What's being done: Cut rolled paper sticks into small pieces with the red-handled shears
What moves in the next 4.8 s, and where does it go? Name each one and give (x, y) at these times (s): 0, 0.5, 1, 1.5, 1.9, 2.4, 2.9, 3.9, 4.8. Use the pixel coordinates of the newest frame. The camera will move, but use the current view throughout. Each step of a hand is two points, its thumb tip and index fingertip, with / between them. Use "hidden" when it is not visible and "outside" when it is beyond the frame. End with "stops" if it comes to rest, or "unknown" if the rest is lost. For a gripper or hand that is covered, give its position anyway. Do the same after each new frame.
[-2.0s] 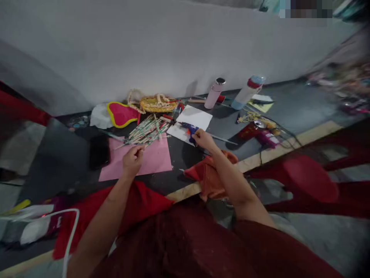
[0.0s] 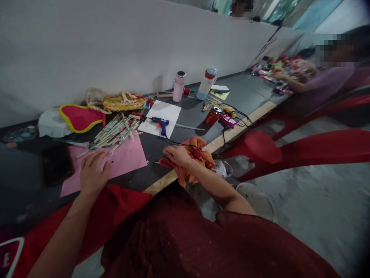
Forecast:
red-handled shears: (146, 110) (146, 110) (146, 110) (146, 110) (146, 110) (146, 110) (146, 110) hidden (137, 130)
left hand: (109, 161)/(109, 152) (112, 156)/(114, 146) (114, 156)/(114, 147) (141, 160)/(142, 149) (165, 160)/(172, 151) (176, 151)/(177, 153) (157, 148)/(165, 145) (121, 156)/(128, 152) (126, 153)/(128, 148)
right hand: (164, 152)/(163, 153) (162, 136)/(160, 136) (159, 135)/(156, 131) (163, 132)/(158, 129) (164, 136)/(159, 132) (182, 138)/(179, 137) (168, 130)/(164, 128) (132, 115)/(135, 112) (132, 134)/(131, 138)

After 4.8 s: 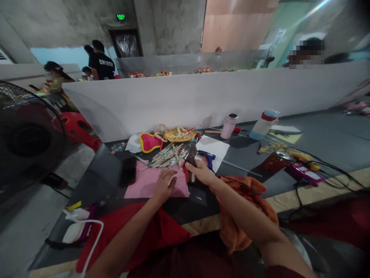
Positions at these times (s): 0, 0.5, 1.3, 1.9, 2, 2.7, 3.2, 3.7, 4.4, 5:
red-handled shears: (190, 161) (182, 168) (175, 172) (172, 172) (172, 171) (165, 169) (166, 171) (155, 169) (167, 167) (182, 164)
left hand: (175, 178)/(177, 174) (182, 182)/(183, 181) (175, 174)/(178, 176) (172, 174)/(174, 177) (171, 172)/(173, 175) (162, 170)/(164, 172) (162, 170)/(163, 174) (153, 164)/(154, 168) (165, 166)/(167, 167) (155, 157)/(157, 157)
right hand: (186, 163)/(183, 166) (180, 177)/(182, 174) (176, 181)/(174, 176) (171, 187)/(171, 179) (169, 184)/(170, 177) (170, 182)/(171, 175) (168, 184)/(168, 179) (168, 192)/(165, 187) (168, 182)/(171, 176) (183, 169)/(181, 164)

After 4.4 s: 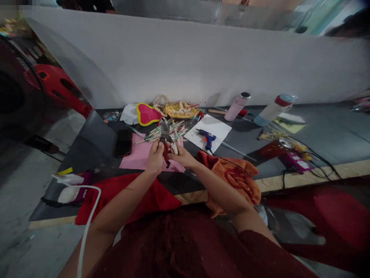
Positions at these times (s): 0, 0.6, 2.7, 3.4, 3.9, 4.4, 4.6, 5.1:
red-handled shears: (166, 142) (182, 140) (178, 142) (180, 141) (175, 148) (171, 142) (175, 142) (175, 143)
thin pale stick: hidden hidden hidden (160, 124) (156, 134) (161, 128) (170, 136) (176, 144)
clear green-printed plastic wrapper: hidden hidden hidden (161, 123) (157, 134) (161, 128) (171, 136) (176, 143)
left hand: (164, 142)/(166, 142) (152, 131)/(155, 132) unknown
right hand: (166, 157)/(170, 152) (183, 146)/(181, 141) (177, 153)/(173, 150) (180, 150)/(176, 146) (173, 143)/(171, 146) (172, 151)/(173, 149) (174, 144)/(173, 141) (179, 139)/(177, 143)

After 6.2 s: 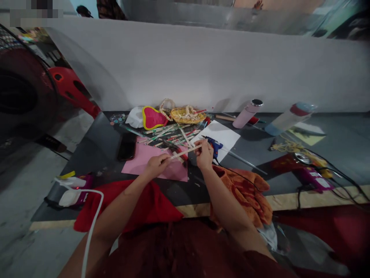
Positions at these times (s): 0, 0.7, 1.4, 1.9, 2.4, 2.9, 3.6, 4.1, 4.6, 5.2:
thin pale stick: (184, 152) (194, 143) (188, 147) (179, 153) (173, 165) (173, 161) (163, 143) (160, 145) (160, 147) (162, 151)
thin pale stick: hidden hidden hidden hidden hidden (177, 159) (174, 162) (170, 161) hidden hidden
clear green-printed plastic wrapper: (172, 157) (156, 143) (105, 145) (109, 151) stops
left hand: (170, 160)/(170, 163) (146, 149)/(149, 142) (127, 144)/(128, 137) (167, 152)/(165, 148) (173, 159)/(173, 161) (177, 164)/(174, 164) (164, 152)/(163, 150) (159, 149)/(160, 145) (160, 151)/(161, 145) (162, 152)/(164, 148)
right hand: (206, 139)/(195, 145) (224, 136)/(213, 141) (213, 138)/(204, 143) (205, 139)/(197, 145) (189, 147)/(185, 153) (180, 154)/(179, 155) (187, 147)/(187, 151) (180, 155)/(178, 151) (180, 160)/(178, 155) (178, 159)/(178, 156)

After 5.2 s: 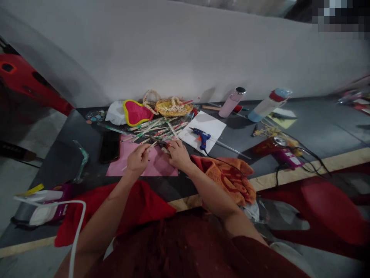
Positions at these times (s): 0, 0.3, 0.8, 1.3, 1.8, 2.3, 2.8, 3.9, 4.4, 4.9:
red-handled shears: (165, 145) (173, 142) (174, 137) (160, 146) (159, 146) (162, 148) (164, 151) stops
thin pale stick: (148, 148) (145, 147) (144, 147) (138, 146) (138, 149) (142, 149) (142, 152) (141, 153) (141, 157) (142, 156)
left hand: (149, 150)/(151, 145) (146, 149)/(149, 143) (146, 148)/(148, 143) (142, 145)/(145, 145) (145, 147)/(146, 150) (148, 150)/(149, 154) (149, 151)/(149, 158) stops
right hand: (166, 155)/(167, 151) (169, 149)/(172, 148) (172, 152)/(167, 140) (170, 158)/(160, 148) (168, 158)/(161, 148) (168, 155)/(163, 143) stops

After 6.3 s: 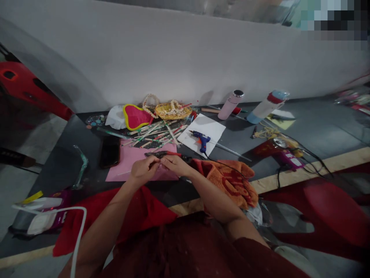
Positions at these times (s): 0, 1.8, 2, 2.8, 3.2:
left hand: (158, 163)/(159, 162) (155, 161)/(158, 159) (155, 160)/(157, 158) (155, 157)/(157, 152) (157, 158)/(160, 154)

